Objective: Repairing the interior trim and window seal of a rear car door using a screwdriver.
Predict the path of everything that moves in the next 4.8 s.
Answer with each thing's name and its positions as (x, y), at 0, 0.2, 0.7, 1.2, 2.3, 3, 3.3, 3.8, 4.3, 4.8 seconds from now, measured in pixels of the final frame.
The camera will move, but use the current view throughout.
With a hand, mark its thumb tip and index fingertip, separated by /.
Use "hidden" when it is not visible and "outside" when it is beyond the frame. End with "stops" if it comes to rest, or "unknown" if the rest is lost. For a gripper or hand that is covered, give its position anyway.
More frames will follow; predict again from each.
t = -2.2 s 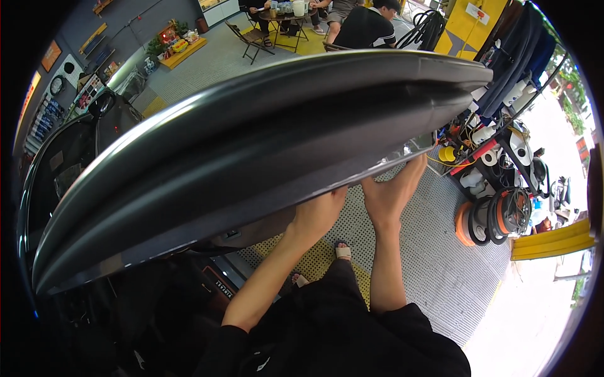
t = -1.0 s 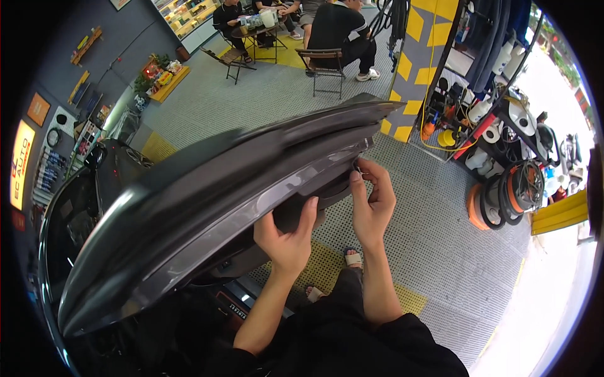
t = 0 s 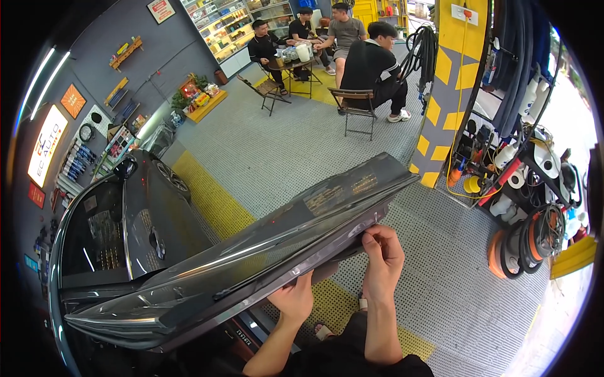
left hand: (314, 262)/(290, 247) (314, 261)/(293, 248) (315, 258)/(294, 245) (302, 253)/(289, 251) (300, 257)/(283, 245) (290, 260)/(271, 247) (295, 261)/(274, 247) (301, 263)/(275, 247) (315, 260)/(269, 242) (315, 260)/(277, 247)
right hand: (365, 237)/(370, 230) (362, 246)/(376, 231) (361, 247)/(375, 229) (363, 243)/(376, 220) (362, 237)/(378, 222) (364, 235)/(379, 218) (368, 237)/(383, 222) (361, 239)/(361, 230) stops

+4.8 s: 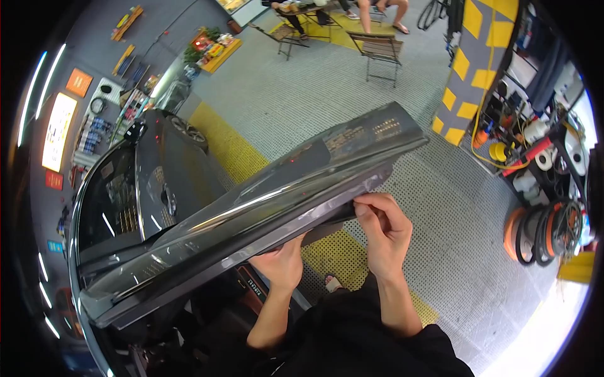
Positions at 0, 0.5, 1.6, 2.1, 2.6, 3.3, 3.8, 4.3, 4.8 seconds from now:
black plastic trim cover with yellow clips: (338, 215) (324, 179) (337, 162) (322, 155) (331, 203) (332, 224) (332, 218) (320, 193) (314, 193)
left hand: (306, 223)/(265, 207) (350, 200)/(280, 184) (370, 180)/(290, 192) (367, 170)/(286, 199) (366, 182)/(282, 226) (363, 194)/(276, 236) (357, 196)/(281, 236) (361, 183)/(281, 219) (355, 186)/(273, 227)
right hand: (360, 209)/(358, 199) (394, 171)/(384, 160) (387, 178)/(377, 169) (390, 185)/(382, 177) (374, 190)/(367, 184) (366, 206)/(351, 200) (376, 192)/(359, 195) (374, 185)/(356, 192) (383, 178)/(363, 186)

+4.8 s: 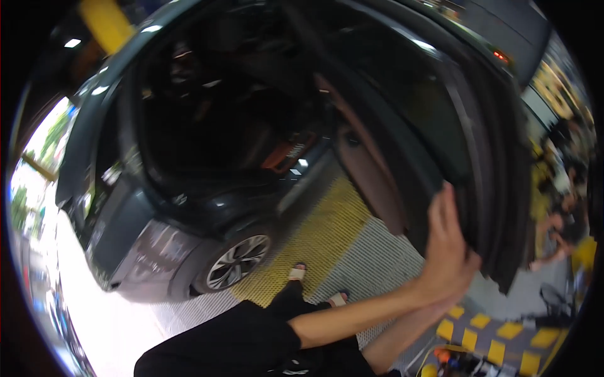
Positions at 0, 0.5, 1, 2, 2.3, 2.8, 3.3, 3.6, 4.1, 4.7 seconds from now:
black plastic trim cover with yellow clips: (464, 215) (452, 222) (454, 211) (457, 212) (454, 216) (451, 213) (451, 214) (453, 213) (356, 231) (292, 221)
left hand: (468, 246)/(440, 185) (461, 240)/(436, 174) (464, 242)/(437, 178) (462, 244)/(437, 182) (463, 249)/(436, 185) (471, 244)/(449, 181) (467, 237)/(449, 183) (462, 238)/(449, 176) (372, 250)/(361, 207) (288, 209)/(293, 212)
right hand: (464, 266)/(456, 251) (466, 251)/(459, 243) (470, 257)/(458, 244) (470, 260)/(453, 245) (465, 260)/(450, 255) (466, 255)/(460, 236) (469, 250)/(455, 246) (468, 252)/(454, 249) (390, 259)/(377, 252) (296, 234)/(304, 222)

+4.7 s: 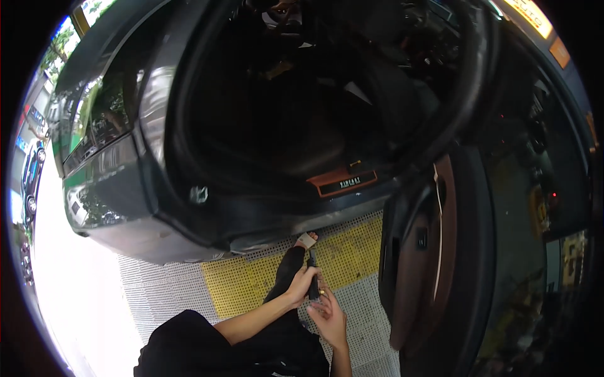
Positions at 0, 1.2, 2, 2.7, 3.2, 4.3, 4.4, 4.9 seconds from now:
long yellow-handled screwdriver: hidden (363, 159) (363, 159) (363, 159) (363, 159) (361, 160) (363, 162) (363, 206)
left hand: (317, 267)/(318, 270) (408, 217)/(408, 206) (405, 253)/(403, 243) (401, 251)/(404, 247) (406, 258)/(407, 260) (353, 169)/(352, 166) (355, 171)/(353, 168) (353, 198)/(351, 202)
right hand: (313, 306)/(325, 292) (411, 247)/(417, 246) (425, 265)/(424, 265) (423, 272)/(432, 273) (423, 269)/(427, 268) (423, 268)/(422, 269) (421, 263)/(423, 262) (412, 250)/(422, 257)

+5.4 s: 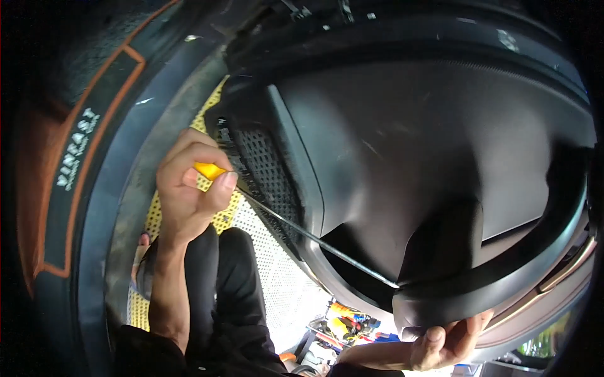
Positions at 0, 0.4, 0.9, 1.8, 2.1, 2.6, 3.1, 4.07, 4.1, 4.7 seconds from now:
long yellow-handled screwdriver: (283, 220) (302, 217) (292, 238) (313, 235) (311, 241) (317, 235) (312, 227) (307, 272) (309, 273) hidden
left hand: (229, 175)/(223, 168) (236, 171)/(233, 162) (238, 190)/(233, 180) (269, 213)/(251, 176) (262, 222)/(241, 192) (274, 217)/(255, 194) (273, 223)/(263, 209) (258, 215)/(261, 205) (263, 221)/(265, 211) (395, 290)/(401, 266)
right hand: (436, 327)/(469, 298) (440, 333)/(477, 320) (439, 338)/(474, 317) (431, 324)/(481, 300) (426, 317)/(480, 299) (428, 309)/(477, 291) (448, 307)/(477, 294) (324, 236)/(332, 204) (327, 237)/(335, 206) (350, 250)/(343, 228)

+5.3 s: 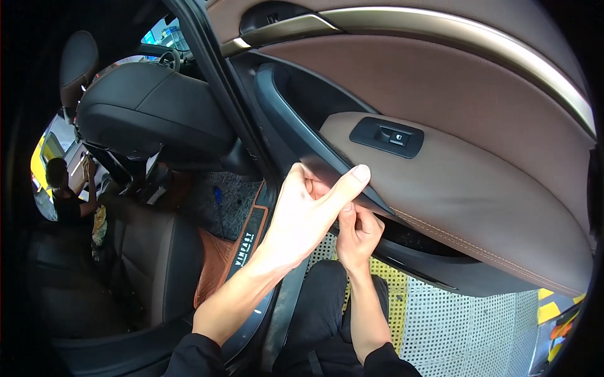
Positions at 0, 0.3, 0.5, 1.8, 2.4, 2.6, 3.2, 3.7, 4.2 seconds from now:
long yellow-handled screwdriver: hidden hidden hidden (323, 266) (319, 268) (323, 266) (346, 245) (349, 241) hidden
left hand: (362, 175)/(340, 176) (360, 171)/(340, 182) (356, 172)/(337, 181) (360, 168)/(351, 192) (359, 168)/(349, 194) (358, 166)/(350, 189) (372, 172)/(328, 170) (378, 174)/(327, 169) (374, 183)/(355, 200)
right hand: (344, 202)/(339, 201) (344, 202)/(339, 201) (343, 204)/(339, 201) (342, 207)/(330, 210) (343, 208)/(330, 208) (343, 207)/(331, 207) (372, 200)/(362, 189) (379, 201)/(378, 185) (363, 211)/(356, 219)

